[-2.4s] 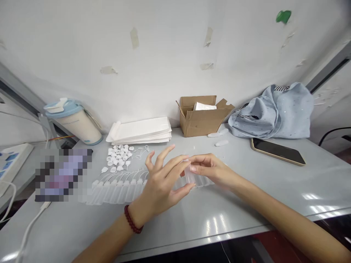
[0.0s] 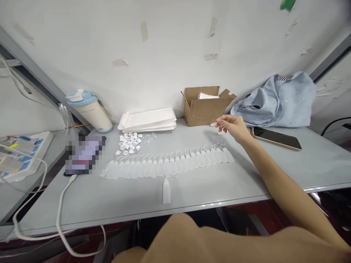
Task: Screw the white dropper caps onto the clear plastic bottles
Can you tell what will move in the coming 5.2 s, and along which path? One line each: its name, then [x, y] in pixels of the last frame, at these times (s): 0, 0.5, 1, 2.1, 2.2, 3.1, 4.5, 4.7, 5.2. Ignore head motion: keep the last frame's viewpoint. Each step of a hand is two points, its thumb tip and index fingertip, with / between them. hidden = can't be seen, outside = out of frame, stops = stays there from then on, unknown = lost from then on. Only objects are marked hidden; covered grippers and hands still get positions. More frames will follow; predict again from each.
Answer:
clear plastic bottle: [222, 132] [222, 132] [222, 132] [222, 132] [222, 132] [223, 132] [189, 146] stops
right hand: [217, 120]/[218, 124] [217, 120]/[217, 124] [220, 123]/[218, 125] [222, 127]/[216, 128] [222, 127]/[217, 127] [230, 133]/[221, 131] [192, 147]/[184, 145] [193, 147]/[185, 144] [196, 147]/[183, 145]

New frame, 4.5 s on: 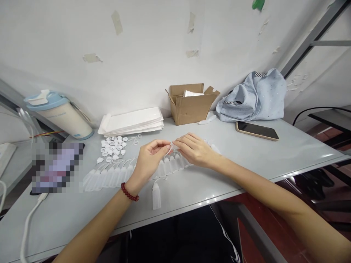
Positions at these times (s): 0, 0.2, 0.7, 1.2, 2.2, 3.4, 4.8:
clear plastic bottle: [177, 146] [176, 146] [175, 147] [176, 147] [174, 150] [180, 151] [168, 198]
thin white cap tether ring: [169, 149] [168, 149] [164, 150] [164, 149] [164, 151] [166, 133] hidden
left hand: [172, 146]/[170, 144] [170, 144]/[170, 143] [171, 144]/[171, 144] [172, 147]/[175, 146] [174, 151]/[176, 149] [177, 156]/[179, 140] [169, 205]/[171, 190]
right hand: [180, 148]/[171, 145] [181, 148]/[172, 145] [184, 147]/[170, 146] [179, 150]/[171, 145] [179, 152]/[171, 150] [178, 143]/[173, 145] [183, 138]/[183, 146]

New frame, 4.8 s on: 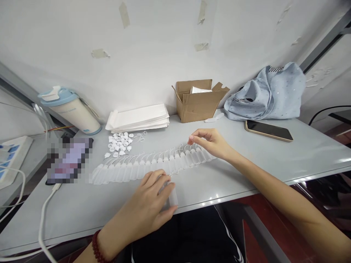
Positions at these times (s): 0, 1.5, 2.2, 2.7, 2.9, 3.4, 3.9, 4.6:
clear plastic bottle: [210, 121] [212, 120] [203, 126] [179, 148] [181, 147] [182, 146] [184, 145] [181, 149]
thin white cap tether ring: hidden hidden [157, 142] [173, 146] [174, 147] [176, 148] [176, 136] [170, 137]
left hand: [174, 203]/[176, 188] [143, 141]/[147, 142] [154, 138]/[155, 138] [174, 146]/[173, 145] [174, 147]/[176, 145] [174, 147]/[179, 148] [175, 153]/[183, 150] [181, 148]/[181, 149]
right hand: [190, 137]/[189, 144] [217, 122]/[211, 119] [200, 128]/[198, 121] [182, 153]/[178, 145] [182, 152]/[178, 143] [183, 151]/[176, 140] [184, 149]/[182, 141] [182, 155]/[179, 145]

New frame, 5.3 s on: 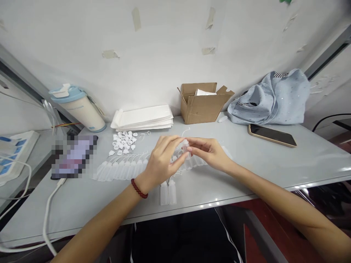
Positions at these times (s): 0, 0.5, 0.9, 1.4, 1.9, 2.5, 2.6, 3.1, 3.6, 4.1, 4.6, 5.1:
clear plastic bottle: [185, 148] [185, 163] [186, 198] [182, 192] stops
clear plastic bottle: [223, 118] [223, 118] [223, 118] [223, 118] [223, 118] [223, 118] [223, 118] [223, 118] [223, 118] [214, 127] [186, 143] [187, 145]
thin white cap tether ring: [185, 132] [189, 144] hidden hidden hidden [180, 174] stops
thin white cap tether ring: hidden hidden hidden hidden hidden hidden hidden hidden [146, 133] [165, 141] [172, 145] [174, 146]
left hand: [186, 153]/[186, 141] [190, 173]/[191, 155] [190, 212]/[194, 188] [183, 201]/[185, 187] [181, 201]/[185, 188] [150, 137]/[152, 136] [141, 133]/[147, 133] [140, 136]/[145, 135] [147, 133]/[149, 133] [168, 139]/[166, 138] [181, 141]/[179, 140] [185, 144]/[183, 143]
right hand: [188, 149]/[180, 139] [192, 145]/[186, 150] [207, 122]/[203, 131] [208, 120]/[205, 129] [209, 120]/[206, 129] [209, 119]/[206, 128] [211, 117]/[208, 126] [220, 118]/[217, 122] [230, 126]/[219, 118] [216, 129]/[210, 123] [191, 147]/[185, 141] [189, 150]/[182, 143]

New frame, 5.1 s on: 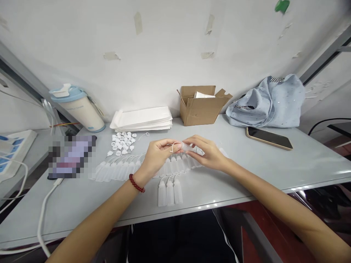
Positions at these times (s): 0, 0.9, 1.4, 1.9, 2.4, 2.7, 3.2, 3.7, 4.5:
clear plastic bottle: [185, 147] [183, 148] [186, 150] [187, 157] [187, 198] [185, 194] stops
thin white cap tether ring: [173, 147] [176, 144] [185, 131] [186, 136] [187, 174] [185, 172] stops
left hand: [184, 145]/[182, 144] [185, 148]/[183, 147] [184, 150]/[185, 144] [186, 162]/[189, 149] [189, 210]/[192, 192] [187, 203]/[190, 188] [186, 204]/[190, 190] [150, 137]/[150, 136] [152, 138]/[154, 140]
right hand: [188, 152]/[181, 145] [186, 154]/[180, 145] [190, 151]/[182, 143] [191, 156]/[183, 150] [199, 135]/[197, 135] [199, 135]/[197, 136] [199, 135]/[197, 136] [220, 116]/[216, 116] [221, 125]/[213, 122]

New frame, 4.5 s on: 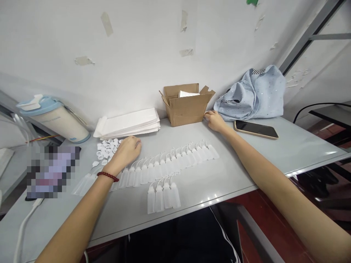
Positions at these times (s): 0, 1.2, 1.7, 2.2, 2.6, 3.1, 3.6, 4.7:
clear plastic bottle: [207, 116] [169, 153] [169, 153] [170, 149] [171, 147] [171, 147] [170, 149] [174, 140]
thin white cap tether ring: hidden [161, 152] [163, 155] [162, 151] [162, 145] [160, 138] [159, 136] [163, 133]
left hand: [139, 143]/[142, 144] [163, 150]/[166, 149] [164, 151]/[166, 149] [165, 151]/[169, 148] [166, 152]/[172, 147] [176, 159]/[170, 142] [176, 160]/[171, 140] [120, 153]/[118, 155]
right hand: [210, 122]/[202, 119] [170, 158]/[168, 153] [171, 157]/[167, 154] [171, 152]/[167, 143] [171, 150]/[168, 145] [171, 149]/[171, 144] [169, 151]/[168, 145] [173, 146]/[172, 137]

